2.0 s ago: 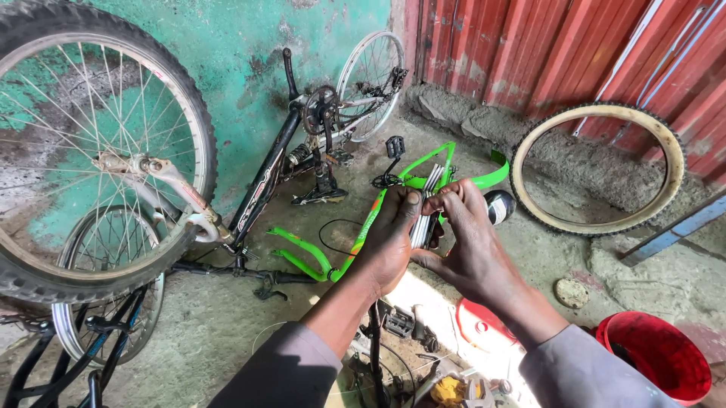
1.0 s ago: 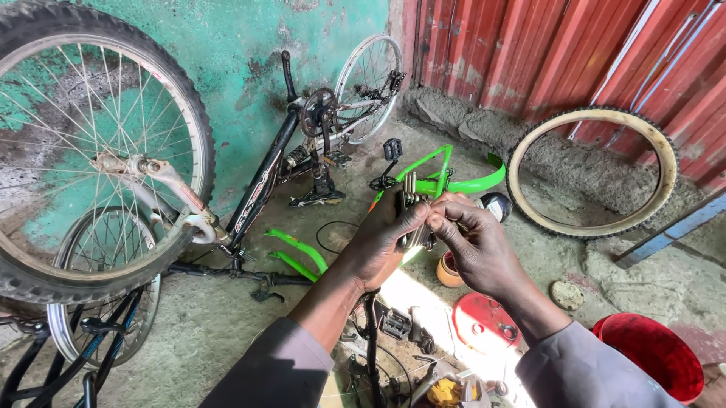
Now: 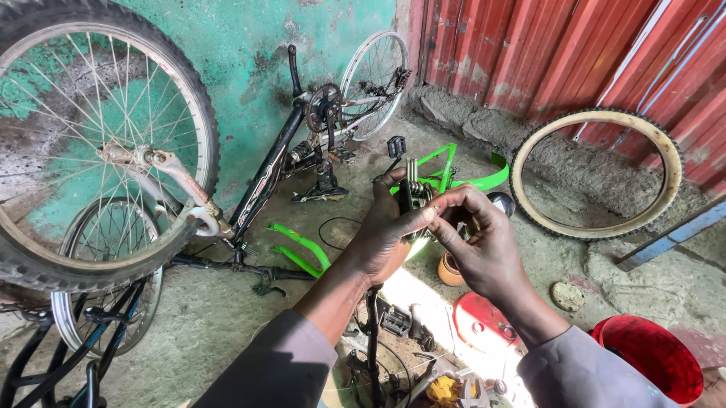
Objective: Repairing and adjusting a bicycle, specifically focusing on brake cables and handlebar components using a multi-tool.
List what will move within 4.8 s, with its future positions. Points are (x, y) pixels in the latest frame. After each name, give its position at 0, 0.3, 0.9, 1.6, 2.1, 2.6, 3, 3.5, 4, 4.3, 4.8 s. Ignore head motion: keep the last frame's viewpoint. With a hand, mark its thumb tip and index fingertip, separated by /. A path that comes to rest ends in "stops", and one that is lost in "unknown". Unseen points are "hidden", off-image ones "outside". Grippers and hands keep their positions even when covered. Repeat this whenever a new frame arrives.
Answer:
folding hex key multi-tool: (415, 198) (410, 198) (423, 226) (451, 217) (483, 221) (477, 228) (460, 209) (444, 204) (425, 218) (414, 225) (430, 210)
left hand: (431, 213)/(401, 177) (409, 199)/(393, 179) (402, 191)/(432, 193) (418, 212)/(440, 216) (462, 230)/(464, 225) (445, 225)/(450, 228) (422, 205)/(427, 214) (415, 210)/(419, 218) (401, 200)/(409, 209) (393, 190)/(413, 202) (402, 195)/(415, 202)
right hand: (425, 224)/(429, 217) (416, 232)/(426, 223) (403, 272)/(410, 231) (474, 199)/(468, 197) (511, 187)/(500, 193) (492, 190)/(474, 186) (499, 191)/(466, 182) (434, 219)/(464, 173) (413, 233)/(421, 205) (416, 240)/(424, 214) (421, 221)/(432, 205)

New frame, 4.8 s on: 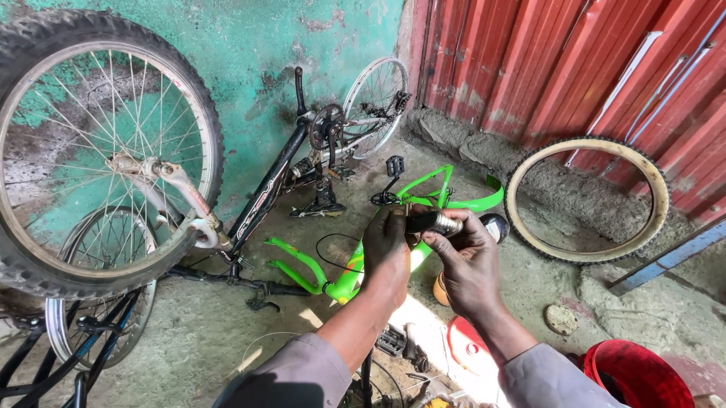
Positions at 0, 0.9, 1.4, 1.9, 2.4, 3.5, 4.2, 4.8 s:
folding hex key multi-tool: (431, 223) (383, 216) (380, 218) (383, 221) (456, 248) (394, 358) (384, 334) (403, 355)
green bicycle frame with handlebar: (407, 202) (407, 202) (407, 202) (407, 202) (407, 202) (410, 260) (401, 257) (401, 260)
left hand: (405, 208)/(417, 215) (368, 194)/(395, 185) (352, 192)/(380, 204) (360, 190)/(375, 213) (402, 230)/(404, 244) (362, 323)/(357, 314) (363, 322)/(357, 315) (362, 333)/(359, 315)
right hand: (423, 233)/(433, 219) (384, 243)/(390, 236) (381, 246)/(388, 240) (388, 242)/(399, 227) (481, 226)/(467, 224) (389, 325)/(379, 333) (380, 330)/(378, 335) (390, 347)/(393, 352)

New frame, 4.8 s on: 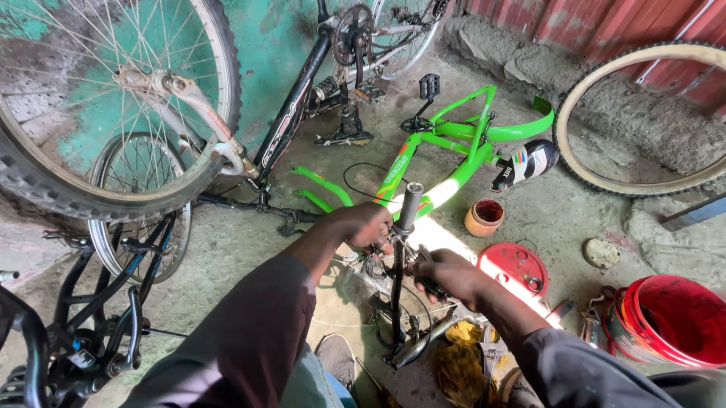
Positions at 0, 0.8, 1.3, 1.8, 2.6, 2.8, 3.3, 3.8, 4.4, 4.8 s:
folding hex key multi-tool: (429, 278) (414, 259) (422, 261) (420, 267) (425, 270) (420, 262) (413, 289) (411, 281) (411, 278) (419, 273)
green bicycle frame with handlebar: (433, 176) (422, 174) (421, 175) (418, 174) stops
left hand: (386, 257)/(383, 239) (389, 253)/(381, 240) (386, 223)/(387, 223) (386, 220)/(382, 216) (386, 225)/(382, 219) (386, 226)/(381, 222) (385, 226)/(381, 219) (384, 231)/(382, 229) stops
right hand: (415, 269)/(418, 275) (407, 267)/(420, 257) (408, 275)/(425, 255) (411, 246)/(409, 267) (410, 269)/(419, 266) (413, 267)/(422, 272) (397, 270)/(405, 266) (410, 259)/(405, 255) (404, 254)/(396, 256) (420, 243)/(401, 257)

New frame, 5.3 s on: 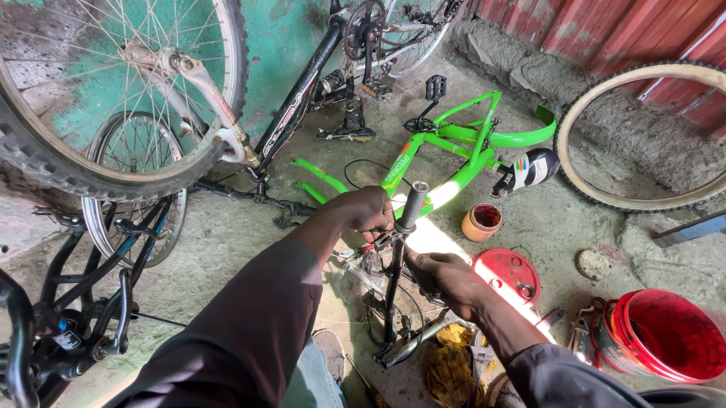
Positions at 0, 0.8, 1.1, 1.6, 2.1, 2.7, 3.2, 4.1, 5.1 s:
folding hex key multi-tool: (422, 275) (429, 267) (428, 274) (427, 292) (446, 343) (446, 343) (446, 343) (446, 343) hidden
green bicycle frame with handlebar: (432, 173) (432, 174) (432, 174) (435, 173) (436, 173) (437, 174) (433, 161) (443, 189) (453, 169)
left hand: (387, 224)/(388, 225) (391, 219)/(385, 218) (389, 217)/(384, 219) (390, 208)/(383, 218) (421, 207)/(418, 204) (436, 173)/(426, 188) (395, 127)/(395, 140) (447, 290)/(427, 304) (514, 194)/(492, 220)
right hand: (412, 258)/(417, 259) (419, 270)/(423, 260) (415, 250)/(415, 263) (424, 270)/(424, 282) (389, 263)/(403, 246) (408, 255)/(407, 252) (396, 289)/(398, 281) (447, 303)/(455, 297) (417, 300)/(430, 301)

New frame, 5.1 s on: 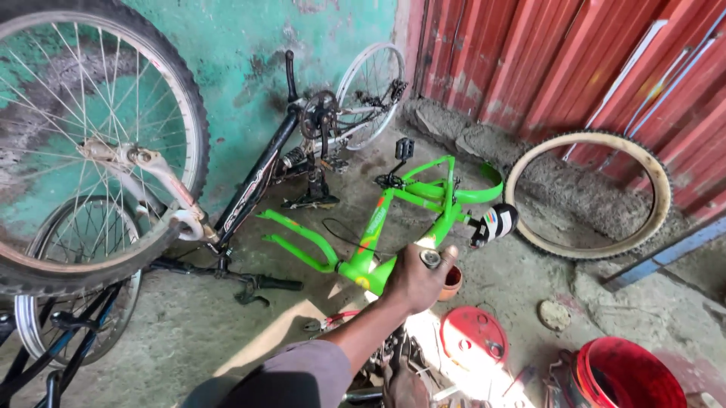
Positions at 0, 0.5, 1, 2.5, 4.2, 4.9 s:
green bicycle frame with handlebar: (406, 230) (411, 199) (395, 215) (405, 239) (505, 189) (451, 199)
left hand: (455, 256)/(440, 281) (510, 326)/(480, 326) (421, 335)/(429, 320) (312, 253)/(332, 255) (502, 202)/(507, 208) (403, 165)/(407, 173)

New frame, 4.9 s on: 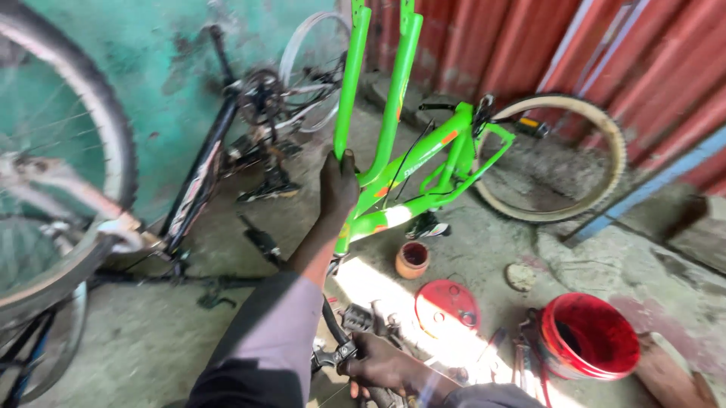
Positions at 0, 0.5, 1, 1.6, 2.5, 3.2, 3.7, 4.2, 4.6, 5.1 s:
green bicycle frame with handlebar: (403, 190) (357, 211) (351, 211) (352, 212) (356, 211) (352, 211) (346, 206) (344, 206) (348, 207) (344, 216)
left hand: (348, 157)/(353, 165) (281, 203)/(294, 205) (289, 266)/(287, 258) (328, 299)/(303, 300) (328, 302)/(308, 308) (243, 336)/(242, 342) (271, 308)/(275, 315) (290, 319)/(292, 313) (299, 315)/(292, 287) (299, 302)/(297, 309)
right hand: (346, 371)/(341, 362) (300, 387)/(311, 390) (303, 386)/(314, 395) (316, 367)/(302, 381) (292, 397)/(310, 362) (295, 363)/(314, 366) (314, 339)/(307, 360) (309, 339)/(303, 342) (309, 341)/(310, 346) (324, 324)/(322, 357)

